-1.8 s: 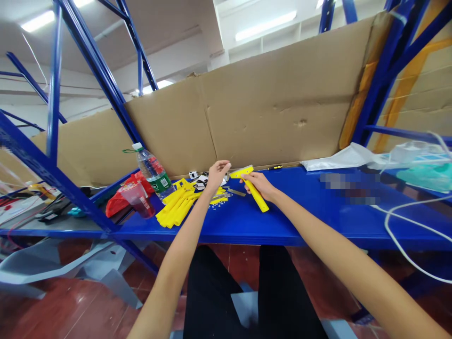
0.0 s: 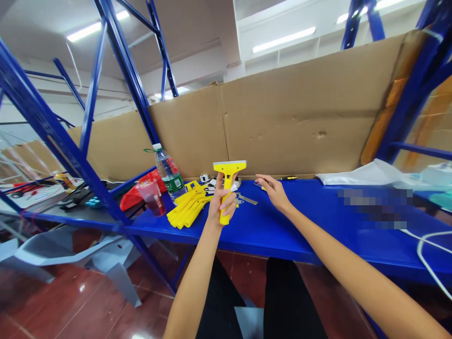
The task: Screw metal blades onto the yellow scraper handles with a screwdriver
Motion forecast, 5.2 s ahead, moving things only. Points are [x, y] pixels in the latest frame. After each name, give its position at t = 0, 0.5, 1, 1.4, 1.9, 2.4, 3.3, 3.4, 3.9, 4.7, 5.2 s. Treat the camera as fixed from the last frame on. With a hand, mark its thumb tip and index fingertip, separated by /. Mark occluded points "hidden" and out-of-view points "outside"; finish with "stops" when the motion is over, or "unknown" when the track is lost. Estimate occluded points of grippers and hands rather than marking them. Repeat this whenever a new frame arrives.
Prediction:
yellow scraper with metal blade: [227, 187] [214, 199] [205, 210] [206, 212] [206, 213] [206, 213] [235, 217] stops
black and yellow screwdriver: [263, 187] [268, 189] [266, 179] [249, 193] [245, 198] [246, 195] [261, 177] [261, 178] [257, 184] stops
left hand: [229, 188]/[225, 169] [216, 203]/[209, 179] [210, 207]/[202, 194] [210, 208]/[204, 195] [211, 208]/[205, 193] [210, 208]/[205, 194] [235, 211]/[236, 201] stops
right hand: [259, 179]/[255, 177] [264, 192]/[269, 186] [263, 176]/[267, 176] [247, 188]/[251, 184] [243, 193]/[247, 190] [245, 191]/[248, 187] [266, 170]/[268, 170] [265, 171]/[268, 170] [259, 176]/[263, 173] [256, 179]/[259, 176] [255, 179]/[259, 176]

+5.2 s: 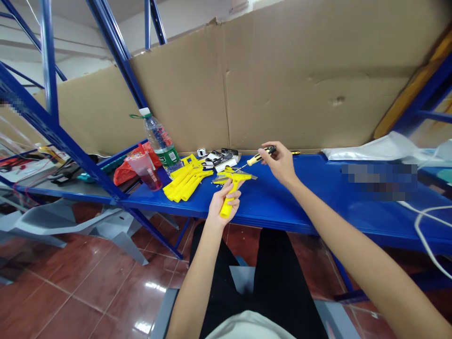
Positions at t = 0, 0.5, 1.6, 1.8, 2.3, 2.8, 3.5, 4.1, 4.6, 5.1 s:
yellow scraper with metal blade: [232, 191] [232, 192] [233, 191] [233, 191] [237, 193] [241, 190] [257, 192] stops
black and yellow screwdriver: [256, 158] [256, 158] [256, 159] [258, 158] [263, 157] [262, 154] [261, 150] stops
left hand: [233, 185]/[233, 174] [232, 185]/[234, 174] [233, 185]/[233, 177] [235, 186]/[234, 177] [243, 188]/[242, 174] [248, 183]/[245, 172] [263, 187]/[254, 178] [263, 187]/[255, 176] [263, 188]/[254, 178] [262, 188]/[253, 179]
right hand: [258, 150]/[262, 148] [258, 150]/[262, 148] [258, 151]/[262, 146] [259, 151]/[263, 142] [267, 151]/[270, 136] [259, 153]/[269, 132] [259, 149]/[262, 126] [257, 150]/[271, 119] [258, 149]/[272, 120] [258, 155]/[271, 123]

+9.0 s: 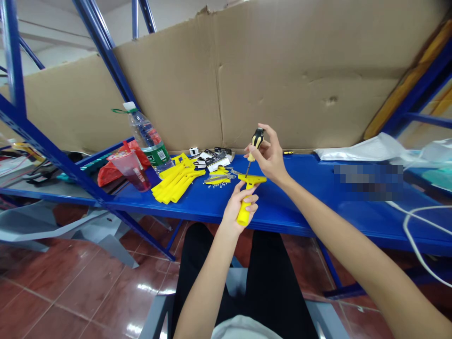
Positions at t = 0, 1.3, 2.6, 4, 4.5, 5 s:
yellow scraper with metal blade: [248, 196] [249, 196] [204, 212] [230, 192] stops
black and yellow screwdriver: [254, 149] [250, 151] [237, 163] [255, 147] [255, 150] [253, 151]
left hand: [254, 191]/[246, 181] [255, 191]/[246, 182] [209, 208]/[195, 191] [232, 182]/[225, 180] stops
right hand: [252, 151]/[258, 123] [247, 158]/[252, 125] [231, 167]/[245, 153] [256, 147]/[271, 132] [254, 150]/[269, 132] [250, 154]/[267, 132]

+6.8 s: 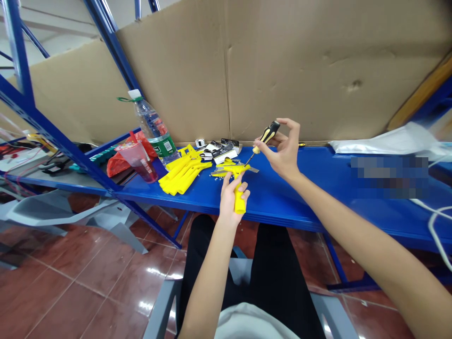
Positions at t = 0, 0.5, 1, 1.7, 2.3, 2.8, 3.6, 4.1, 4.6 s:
right hand: [255, 149]/[275, 118] [262, 142]/[271, 116] [261, 144]/[273, 112] [260, 149]/[276, 112] [261, 146]/[275, 111] [260, 148]/[275, 111] [266, 141]/[273, 112] [266, 142]/[272, 112] [263, 145]/[274, 109]

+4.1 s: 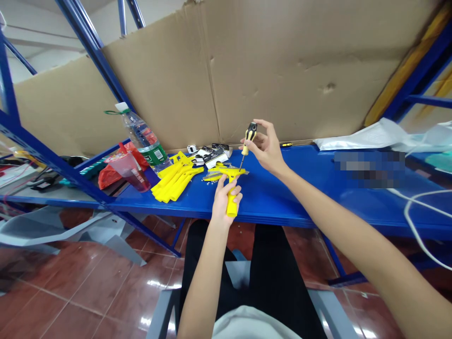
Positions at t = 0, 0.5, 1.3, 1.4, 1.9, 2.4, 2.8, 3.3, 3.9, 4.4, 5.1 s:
yellow scraper with metal blade: [232, 189] [233, 189] [233, 189] [233, 189] [233, 190] [233, 190] [232, 190] [232, 185] [229, 173] [232, 172] [249, 152]
black and yellow screwdriver: [248, 143] [250, 143] [247, 143] [247, 144] [251, 143] [247, 145] [247, 145] [262, 132] [265, 147] [265, 148] [269, 144]
left hand: [236, 182]/[227, 174] [237, 182]/[228, 174] [237, 182]/[227, 174] [237, 182]/[228, 174] [238, 182]/[228, 174] [238, 182]/[228, 174] [239, 182]/[228, 174] [237, 181]/[228, 168] [235, 169]/[222, 149] [235, 166]/[231, 151] [251, 147]/[253, 158]
right hand: [250, 146]/[254, 117] [247, 149]/[255, 115] [243, 147]/[252, 120] [242, 148]/[252, 119] [243, 147]/[256, 119] [241, 152]/[251, 121] [242, 147]/[246, 123] [262, 128]/[268, 114] [252, 142]/[257, 149] [256, 144]/[250, 150] [247, 140]/[254, 145]

